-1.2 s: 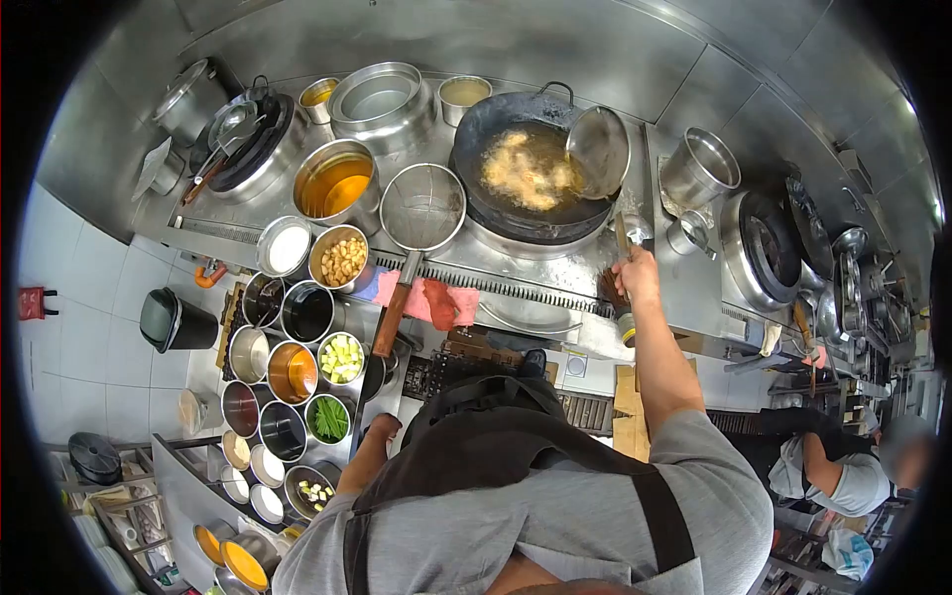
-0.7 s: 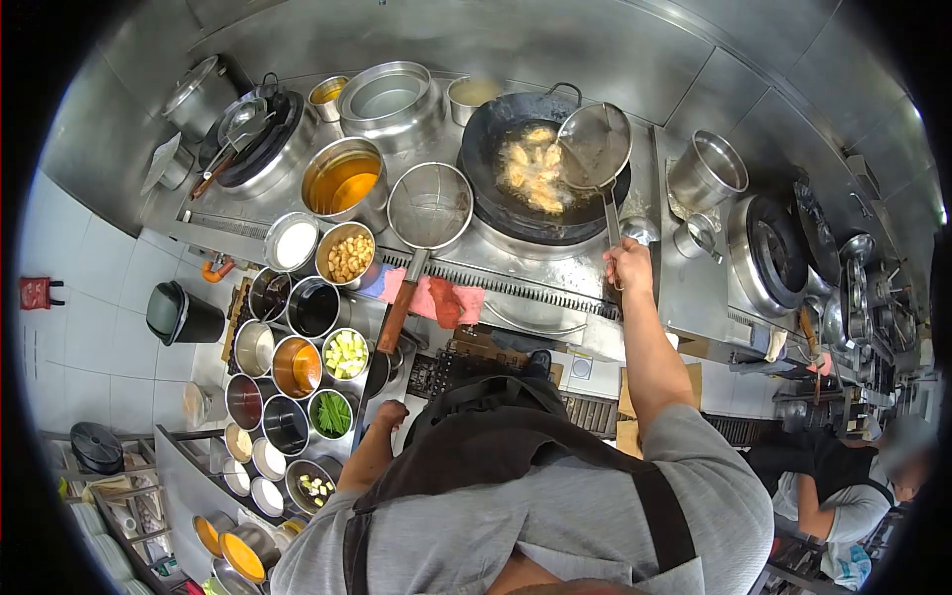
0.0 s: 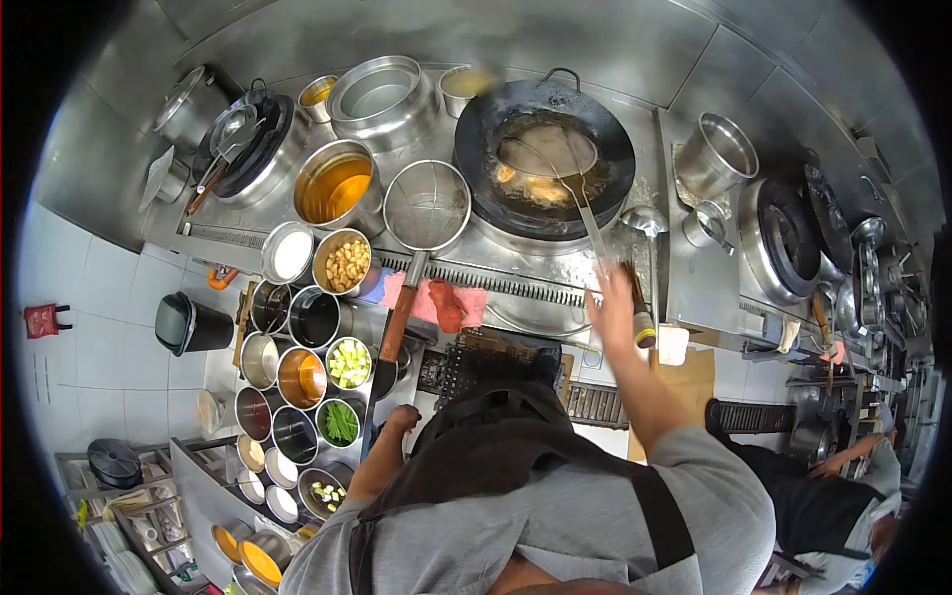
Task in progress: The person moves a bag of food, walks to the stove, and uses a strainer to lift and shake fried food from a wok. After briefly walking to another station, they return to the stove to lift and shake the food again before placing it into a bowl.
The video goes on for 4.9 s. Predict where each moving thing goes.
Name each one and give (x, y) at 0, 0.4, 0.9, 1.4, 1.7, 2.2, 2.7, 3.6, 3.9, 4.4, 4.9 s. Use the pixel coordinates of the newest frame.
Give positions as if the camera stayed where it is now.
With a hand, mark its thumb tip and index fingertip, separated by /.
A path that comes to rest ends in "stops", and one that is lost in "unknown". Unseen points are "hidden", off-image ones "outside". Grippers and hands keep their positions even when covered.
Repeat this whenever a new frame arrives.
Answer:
round mesh strainer with metal handle: (549, 153) (549, 153) (549, 153) (607, 130) (556, 178) (547, 134) (576, 167) (594, 188) (596, 189) (667, 176) (832, 211)
batch of fried chicken wings: (537, 181) (537, 181) (537, 181) (537, 181) (519, 163) (536, 120) (566, 149) (594, 176) (599, 180) (720, 183) (857, 208)
left hand: (415, 423)/(416, 421) (406, 429)/(404, 431) (428, 407)/(423, 407) (424, 409)/(425, 405) (431, 439)/(431, 445) (418, 415)/(420, 410) (408, 415)/(415, 406) (414, 409)/(415, 403) (417, 411)/(417, 405) (423, 403)/(423, 399) (471, 400)/(466, 398)
right hand: (594, 288)/(600, 266) (578, 368)/(579, 364) (610, 279)/(626, 252) (662, 237)/(664, 239) (626, 257)/(630, 259) (564, 218)/(566, 223) (603, 287)/(601, 282) (612, 327)/(615, 324) (614, 331)/(616, 327) (682, 315)/(679, 310) (806, 270)/(804, 271)

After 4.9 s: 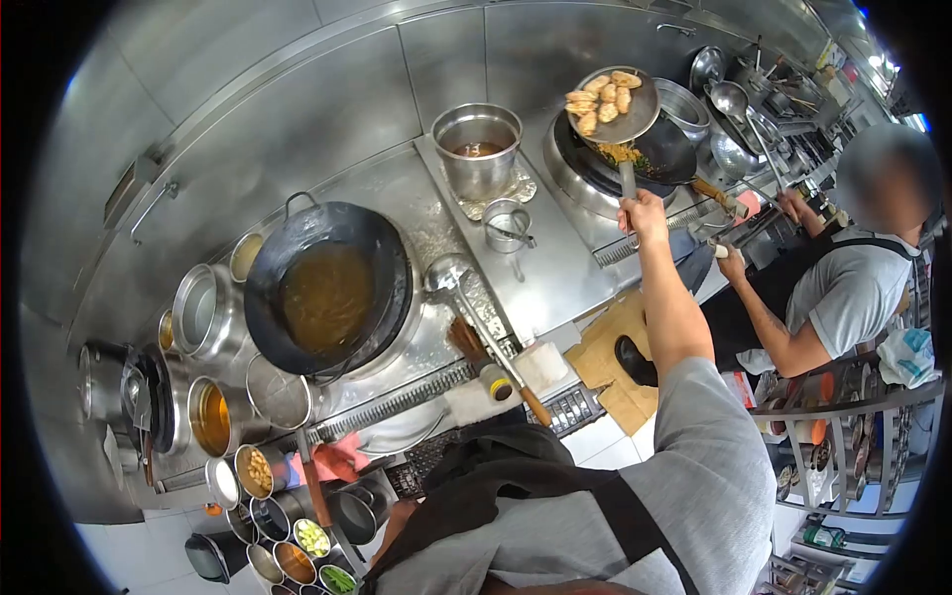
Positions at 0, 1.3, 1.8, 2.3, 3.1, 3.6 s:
round mesh strainer with metal handle: (614, 107) (329, 255) (284, 345) (285, 247) (279, 322) (250, 336)
batch of fried chicken wings: (601, 100) (337, 357) stops
left hand: (422, 507)/(419, 506) (411, 537)/(414, 534) (419, 558)/(420, 559) (388, 520)/(393, 521) (411, 536)/(410, 532) (397, 539)/(398, 534)
right hand: (622, 199)/(622, 202) (428, 330)/(431, 319) (370, 399)/(374, 396) (375, 331)/(373, 319) (372, 390)/(366, 377) (341, 407)/(340, 398)

